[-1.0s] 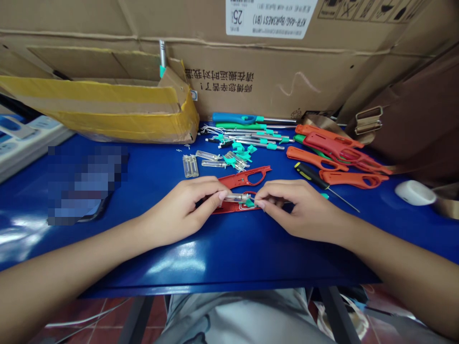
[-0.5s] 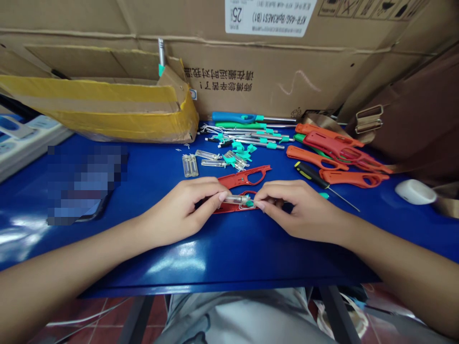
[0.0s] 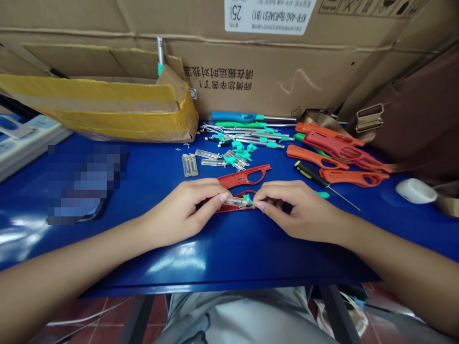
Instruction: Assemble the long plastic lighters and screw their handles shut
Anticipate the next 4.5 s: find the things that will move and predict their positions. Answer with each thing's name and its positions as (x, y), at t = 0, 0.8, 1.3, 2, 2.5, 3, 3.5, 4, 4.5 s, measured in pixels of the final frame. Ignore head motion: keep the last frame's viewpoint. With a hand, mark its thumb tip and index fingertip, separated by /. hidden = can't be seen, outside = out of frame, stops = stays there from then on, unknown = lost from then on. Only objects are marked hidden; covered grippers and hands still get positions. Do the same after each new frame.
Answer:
right hand: (257, 204)/(255, 213) (256, 204)/(253, 211) (255, 204)/(249, 204) (258, 198)/(253, 203) (259, 199)/(253, 206) (259, 202)/(253, 208) (258, 204)/(252, 209) (259, 208)/(251, 212) (259, 201)/(253, 203)

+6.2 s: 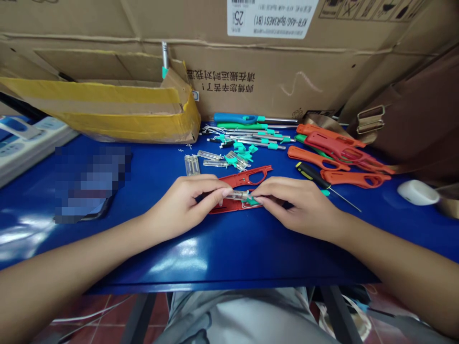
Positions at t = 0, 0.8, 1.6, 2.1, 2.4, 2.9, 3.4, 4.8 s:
clear lighter fuel tank: (237, 195) (228, 204) (231, 205) (227, 204) (228, 204) (223, 203) hidden hidden
red lighter body with metal nozzle: (235, 206) (237, 205) (238, 204) (232, 203) (232, 203) (237, 201) (242, 201) (249, 204)
left hand: (231, 194)/(236, 199) (224, 210)/(229, 207) (224, 209)/(232, 209) (218, 206)/(222, 209) (221, 205)/(224, 211) (226, 206)/(233, 200) (231, 211)/(238, 207) (232, 214)/(243, 210)
right hand: (260, 201)/(251, 202) (259, 206)/(249, 192) (256, 212)/(243, 196) (254, 225)/(237, 202) (251, 229)/(236, 201) (264, 193)/(250, 182) (256, 200)/(247, 191) (254, 209)/(248, 194)

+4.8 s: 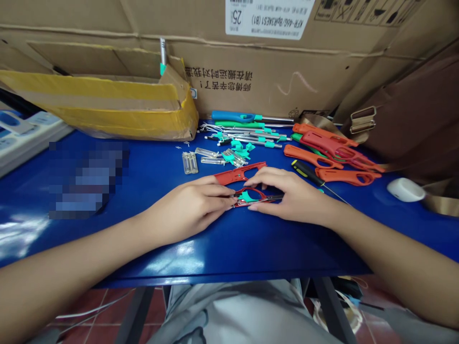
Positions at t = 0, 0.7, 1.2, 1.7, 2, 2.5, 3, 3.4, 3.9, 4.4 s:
red lighter body with metal nozzle: (245, 200) (243, 200) (243, 200) (239, 200) stops
red handle cover half: (237, 174) (237, 174) (237, 174) (237, 174) (240, 175) (239, 187) (238, 197) stops
left hand: (229, 209)/(240, 206) (228, 210)/(237, 206) (230, 210)/(239, 204) (223, 193)/(231, 183) (220, 187)/(229, 180) (224, 199)/(233, 183) (221, 210)/(233, 193) (222, 210)/(233, 194) (221, 210)/(229, 194) (218, 210)/(223, 198)
right hand: (251, 205)/(245, 191) (258, 201)/(247, 197) (256, 202)/(250, 196) (269, 178)/(257, 174) (264, 178)/(261, 180) (259, 180)/(253, 173) (254, 204)/(246, 191) stops

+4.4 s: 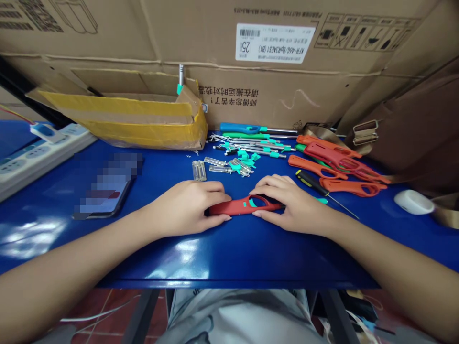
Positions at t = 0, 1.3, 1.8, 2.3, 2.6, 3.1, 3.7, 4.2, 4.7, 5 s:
red lighter body with metal nozzle: (242, 209) (240, 206) (245, 204) (244, 196) (243, 196) (243, 209) (248, 204) (244, 203) stops
red handle cover half: (241, 204) (239, 202) (245, 202) (244, 194) (241, 193) (242, 207) (246, 201) (243, 201) stops
black and yellow screwdriver: (316, 185) (316, 185) (316, 185) (316, 185) (316, 185) (316, 185) (316, 185) (303, 176) (309, 146) (261, 136)
left hand: (225, 216)/(230, 205) (224, 211)/(225, 203) (235, 211)/(231, 207) (232, 203)/(230, 199) (229, 180)/(234, 177) (241, 217)/(252, 206) (234, 201)/(241, 197) (229, 198)/(228, 197) (223, 211)/(223, 203) (223, 211)/(223, 203)
right hand: (256, 213)/(249, 200) (255, 211)/(250, 195) (257, 212)/(261, 207) (265, 199)/(265, 196) (258, 207)/(257, 198) (260, 212)/(253, 209) (260, 210)/(272, 212) (293, 175)/(303, 169) (295, 151)/(299, 146) (261, 129)/(268, 129)

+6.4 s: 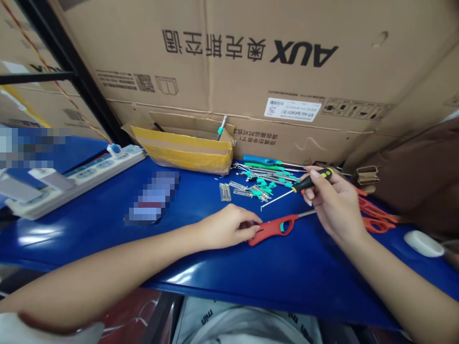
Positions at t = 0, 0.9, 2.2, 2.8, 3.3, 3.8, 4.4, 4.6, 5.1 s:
red lighter body with metal nozzle: (273, 229) (276, 218) (277, 218) (276, 218) (270, 220) (267, 229) (282, 240) stops
red handle cover half: (271, 228) (276, 217) (276, 217) (276, 217) (269, 219) (267, 228) (281, 239) stops
black and yellow screwdriver: (305, 183) (305, 192) (307, 194) (306, 195) (311, 194) (309, 195) (310, 204) (306, 210) (308, 215)
left hand: (259, 229)/(265, 229) (266, 219)/(264, 221) (264, 224)/(265, 226) (264, 224)/(265, 227) (252, 230)/(259, 216) (244, 233)/(255, 223) (267, 252)/(274, 236) stops
right hand: (310, 171)/(307, 170) (313, 178)/(311, 186) (314, 183)/(313, 184) (312, 187)/(311, 187) (318, 183)/(317, 183) (314, 189)/(315, 182) (308, 203)/(309, 187) (303, 214)/(302, 194) (303, 221)/(305, 196)

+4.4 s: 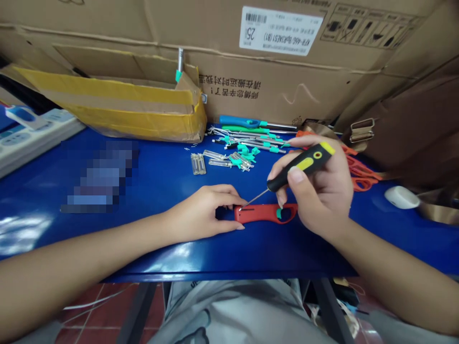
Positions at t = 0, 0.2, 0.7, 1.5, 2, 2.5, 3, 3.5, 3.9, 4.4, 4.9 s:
black and yellow screwdriver: (293, 171) (287, 180) (289, 187) (285, 186) (286, 187) (285, 188) (285, 183) (284, 185) (284, 197) (290, 203) (288, 210)
right hand: (290, 170)/(293, 147) (282, 185)/(282, 158) (282, 195)/(286, 161) (276, 197)/(282, 165) (276, 198)/(279, 166) (269, 201)/(289, 162) (265, 198)/(284, 150) (290, 197)/(286, 151) (286, 215)/(279, 165) (274, 215)/(272, 176) (286, 223)/(266, 183)

